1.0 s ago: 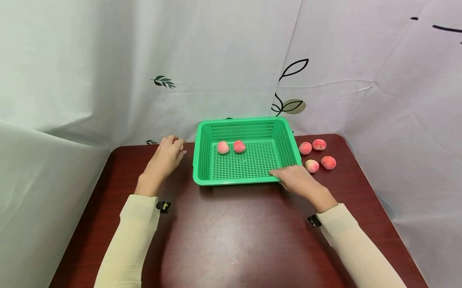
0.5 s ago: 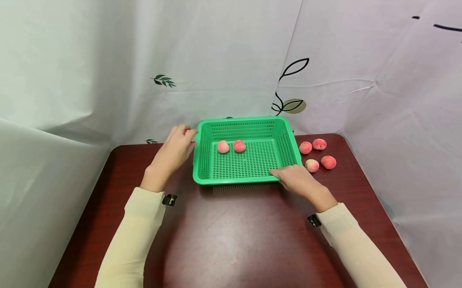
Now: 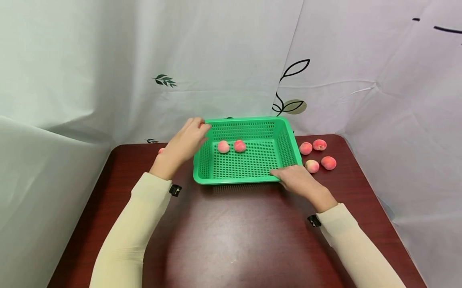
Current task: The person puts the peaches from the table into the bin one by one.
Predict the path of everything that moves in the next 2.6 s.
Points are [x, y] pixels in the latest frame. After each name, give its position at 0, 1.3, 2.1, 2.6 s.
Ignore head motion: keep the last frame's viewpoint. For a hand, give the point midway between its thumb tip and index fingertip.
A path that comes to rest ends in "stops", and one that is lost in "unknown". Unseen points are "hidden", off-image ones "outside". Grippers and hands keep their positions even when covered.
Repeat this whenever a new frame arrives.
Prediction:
pink and yellow peach: [201, 126] [235, 126] [251, 128] [255, 132]
left hand: [204, 134] [238, 133] [252, 136] [256, 140]

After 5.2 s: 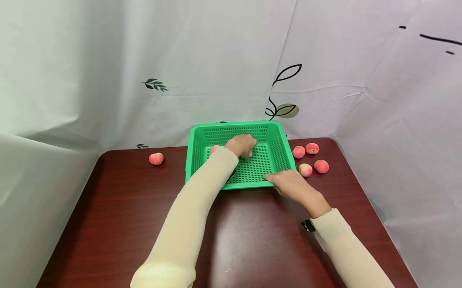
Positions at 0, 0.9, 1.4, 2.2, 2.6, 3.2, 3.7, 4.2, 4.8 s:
left hand: [251, 152] [248, 152] [250, 149] [238, 136] [221, 133] [190, 137] [164, 144] [151, 149] [152, 152]

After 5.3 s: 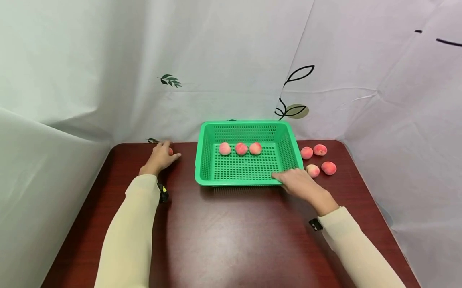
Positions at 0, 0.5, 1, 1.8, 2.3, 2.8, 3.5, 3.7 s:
left hand: [170, 148] [169, 153] [171, 149] [193, 134] [211, 129] [234, 129] [250, 131] [253, 130]

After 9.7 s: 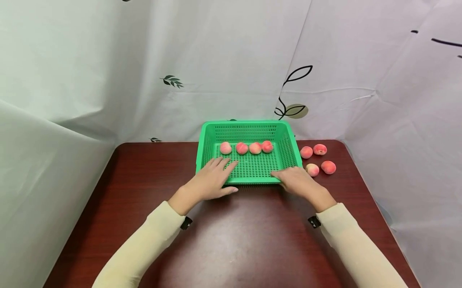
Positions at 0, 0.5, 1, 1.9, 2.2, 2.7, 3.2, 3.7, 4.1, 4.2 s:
left hand: [234, 176] [229, 183] [223, 187] [215, 183] stops
right hand: [277, 182] [278, 181] [277, 182] [279, 182] [278, 183] [274, 181] [291, 172] [304, 169] stops

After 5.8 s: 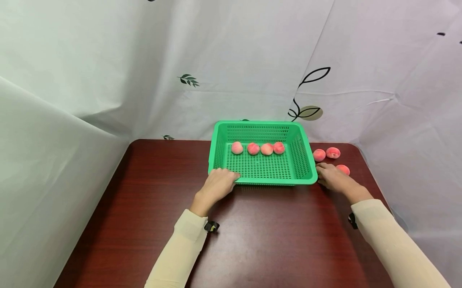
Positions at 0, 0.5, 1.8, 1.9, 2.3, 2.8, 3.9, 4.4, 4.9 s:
pale yellow and pink peach: [322, 173] [323, 172] [318, 151] [315, 149] [301, 147] [282, 145] [254, 148] [242, 150] [238, 154]
right hand: [314, 178] [316, 177] [310, 152] [307, 151] [293, 149] [274, 149] [248, 154] [237, 157] [234, 160]

